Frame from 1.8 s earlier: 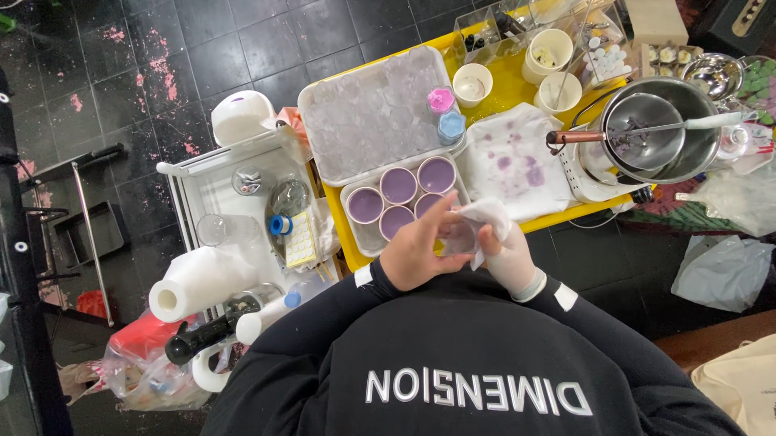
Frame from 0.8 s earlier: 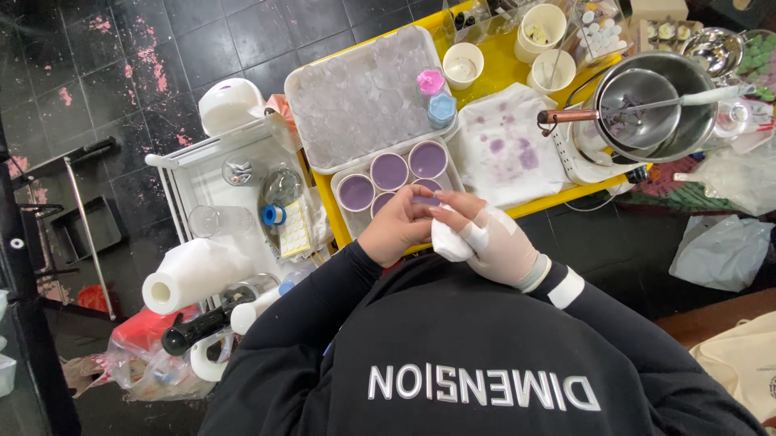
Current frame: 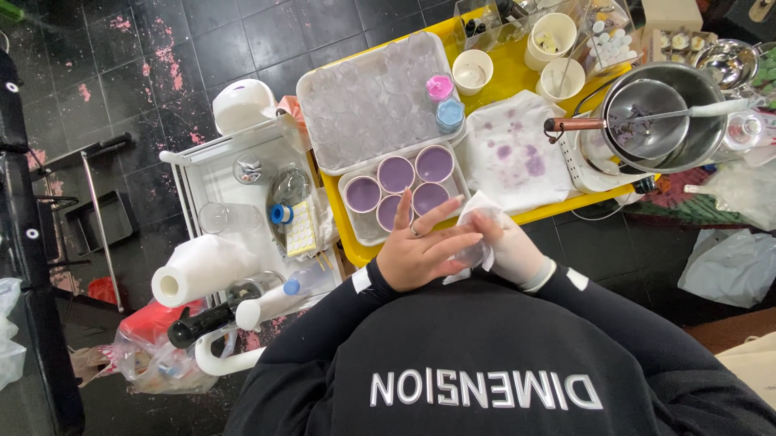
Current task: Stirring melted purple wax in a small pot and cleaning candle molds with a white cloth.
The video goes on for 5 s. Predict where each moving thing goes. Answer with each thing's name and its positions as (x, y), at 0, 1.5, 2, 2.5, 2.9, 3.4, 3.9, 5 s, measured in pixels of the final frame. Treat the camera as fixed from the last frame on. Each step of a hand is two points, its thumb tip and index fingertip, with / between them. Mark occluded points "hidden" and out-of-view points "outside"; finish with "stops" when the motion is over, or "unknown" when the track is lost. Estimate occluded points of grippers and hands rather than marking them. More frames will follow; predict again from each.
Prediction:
white wiping cloth: (479, 224) (522, 212) (521, 213) (524, 211) (485, 187) (450, 224) (488, 176) (501, 189)
clear plastic candle mold: hidden hidden hidden (385, 36) (431, 150) (424, 199) (469, 210) (465, 215)
left hand: (466, 260)/(475, 234) (380, 76)/(358, 51) (403, 73)/(383, 49) (397, 48)/(377, 28) (433, 168)/(410, 113) (432, 208)/(424, 180) (461, 231)/(459, 184) (454, 205)/(467, 201)
right hand: (483, 214)/(454, 218) (536, 191)/(518, 193) (534, 191)/(519, 193) (536, 191)/(518, 194) (493, 178)/(481, 182) (441, 228)/(434, 198) (503, 162)/(478, 169) (488, 188)/(471, 182)

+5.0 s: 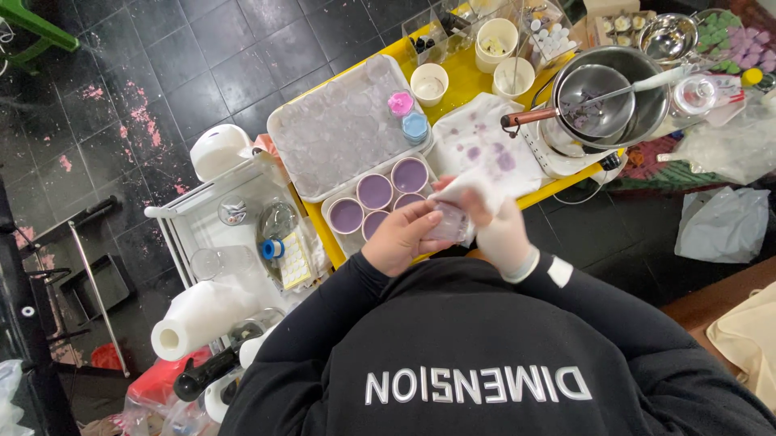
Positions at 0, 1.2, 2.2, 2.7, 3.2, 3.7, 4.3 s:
white wiping cloth: (475, 194) (475, 207) (472, 212) (471, 215) (471, 218) (473, 219) (470, 209)
clear plastic candle mold: (447, 223) (431, 207) (387, 181) (344, 74) hidden hidden hidden
left hand: (434, 215)/(448, 208) (436, 227)/(429, 182) (371, 179)/(402, 167) (353, 86)/(337, 52) (366, 87)/(345, 68) (384, 75)/(373, 48) (389, 82)/(374, 54)
right hand: (462, 195)/(446, 191) (471, 207)/(459, 189) (477, 201)/(465, 190) (477, 203)/(465, 196) (478, 205)/(465, 200) (481, 204)/(467, 200) (482, 192)/(468, 183)

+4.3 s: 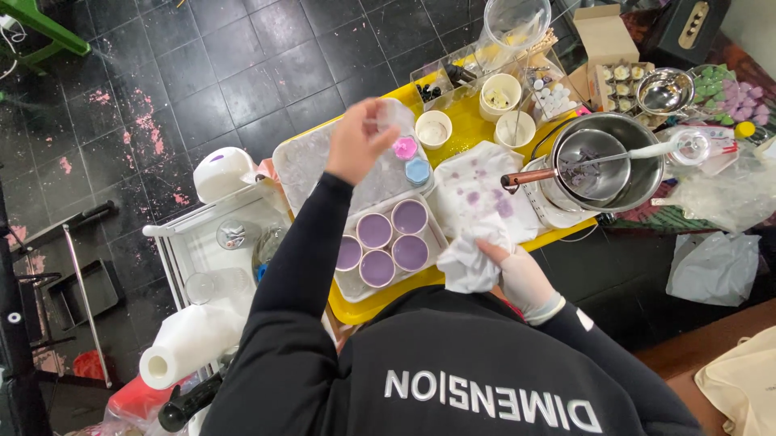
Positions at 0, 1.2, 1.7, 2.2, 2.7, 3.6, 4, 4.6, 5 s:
white wiping cloth: (470, 258) (462, 265) (463, 257) (461, 258) (468, 271) (470, 255) (466, 273) (466, 293) (480, 291)
clear plastic candle mold: (393, 119) (434, 261) (435, 270) (435, 270) (439, 278) (432, 285) (434, 271) (437, 267) (440, 265)
left hand: (395, 131)/(383, 103) (444, 278)/(432, 232) (460, 286)/(440, 247) (456, 284)/(438, 249) (450, 282)/(443, 257) (452, 304)/(426, 265) (453, 294)/(437, 255) (447, 292)/(451, 247) (438, 286)/(440, 244)
right hand: (483, 242)/(469, 231) (549, 276)/(453, 224) (460, 252)/(453, 239) (457, 259)/(448, 226) (465, 262)/(447, 222) (478, 251)/(472, 216) (449, 299)/(446, 228) (451, 286)/(449, 263) (463, 286)/(460, 262)

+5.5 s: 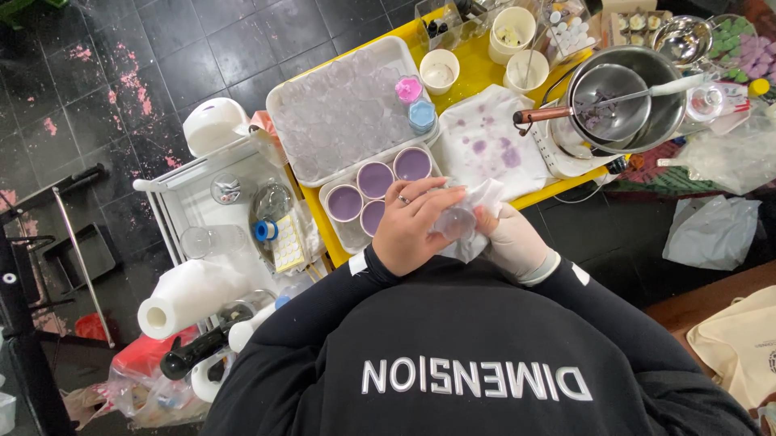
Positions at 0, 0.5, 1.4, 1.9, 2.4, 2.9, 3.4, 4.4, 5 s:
white wiping cloth: (478, 216) (480, 225) (460, 213) (477, 186) (479, 217) (478, 192) (487, 193) (492, 190) (460, 148)
clear plastic candle mold: (455, 223) (428, 197) (449, 213) (434, 199) (437, 185) (384, 40) (381, 55) hidden hidden
clear plastic candle mold: hidden hidden hidden hidden hidden hidden hidden (384, 75) (403, 151)
left hand: (456, 231)/(461, 196) (444, 220)/(437, 173) (468, 229)/(454, 192) (446, 217)/(442, 185) (435, 206)/(439, 171) (394, 48)/(373, 26) (389, 72)/(369, 45) (386, 98)/(375, 68) (413, 175)/(398, 134)
right hand: (485, 208)/(458, 200) (483, 210)/(465, 212) (483, 186)/(437, 196) (482, 196)/(473, 174) (471, 224)/(460, 201) (491, 196)/(483, 180) (497, 198)/(488, 182) (499, 192)/(491, 176) (465, 154)/(456, 125)

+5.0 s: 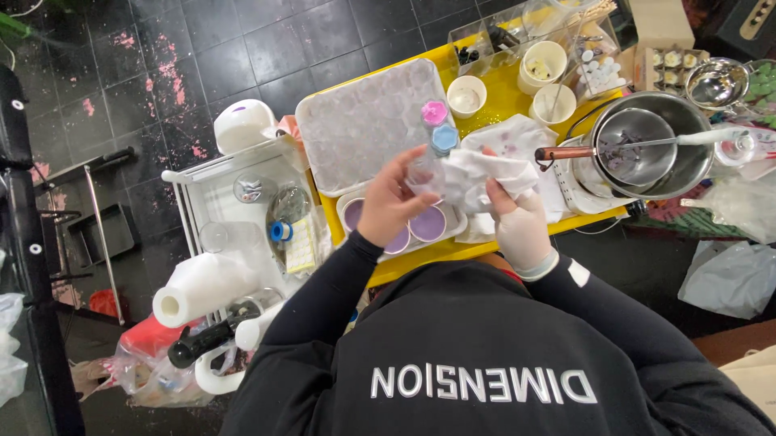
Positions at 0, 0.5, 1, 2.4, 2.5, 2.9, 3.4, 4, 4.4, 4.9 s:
white wiping cloth: (483, 178) (491, 197) (516, 208) (477, 234) (473, 247) (501, 215) (466, 240) (542, 202) (459, 231) (476, 222)
clear plastic candle mold: (424, 173) (467, 198) (490, 210) (456, 204) (456, 203) (465, 208) (449, 208) (454, 201) (441, 197) (453, 204)
left hand: (432, 199)/(422, 156) (461, 217)/(469, 180) (500, 223)/(490, 193) (451, 191)/(471, 189) (446, 191)/(462, 191) (450, 197)/(462, 178) (429, 191)/(479, 199) (456, 205)/(458, 177) (443, 197)/(454, 169) (447, 217)/(471, 183)
right hand: (487, 185)/(481, 154) (477, 219)/(497, 167) (520, 217)/(478, 193) (483, 260)/(459, 233) (488, 266)/(461, 242) (498, 233)/(505, 194) (470, 263)/(446, 239) (561, 196)/(550, 174) (470, 247)/(455, 212) (466, 240)/(475, 196)

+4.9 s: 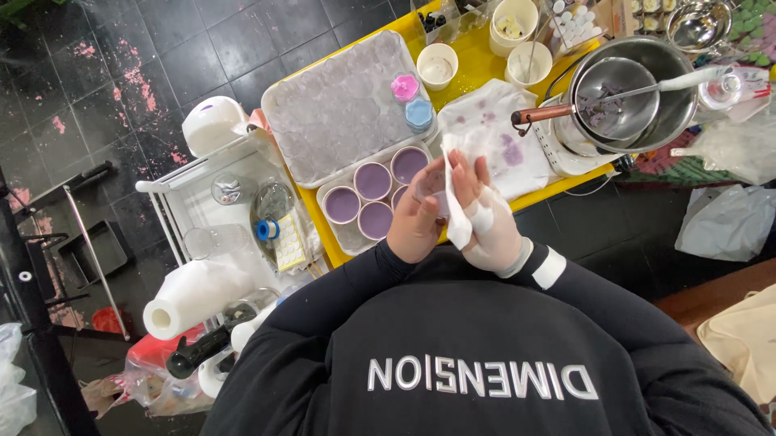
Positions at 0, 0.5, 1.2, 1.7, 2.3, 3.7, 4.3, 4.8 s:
white wiping cloth: (456, 200) (451, 232) (477, 188) (471, 211) (473, 223) (485, 195) (505, 205) (497, 204)
clear plastic candle mold: (432, 185) (409, 180) (430, 184) (443, 193) (469, 196) (369, 124) (374, 69) (379, 71)
left hand: (426, 199)/(449, 161) (373, 168)/(418, 163) (429, 195)/(423, 155) (467, 210)/(433, 168) (476, 214)/(464, 170) (395, 140)/(360, 101) (382, 89)/(368, 40) (382, 98)/(375, 46)
right hand: (450, 220)/(451, 174) (467, 233)/(446, 201) (488, 198)/(480, 165) (486, 206)/(458, 194) (493, 202)/(460, 188) (515, 191)/(480, 172) (531, 203)/(505, 184) (524, 200)/(502, 181)

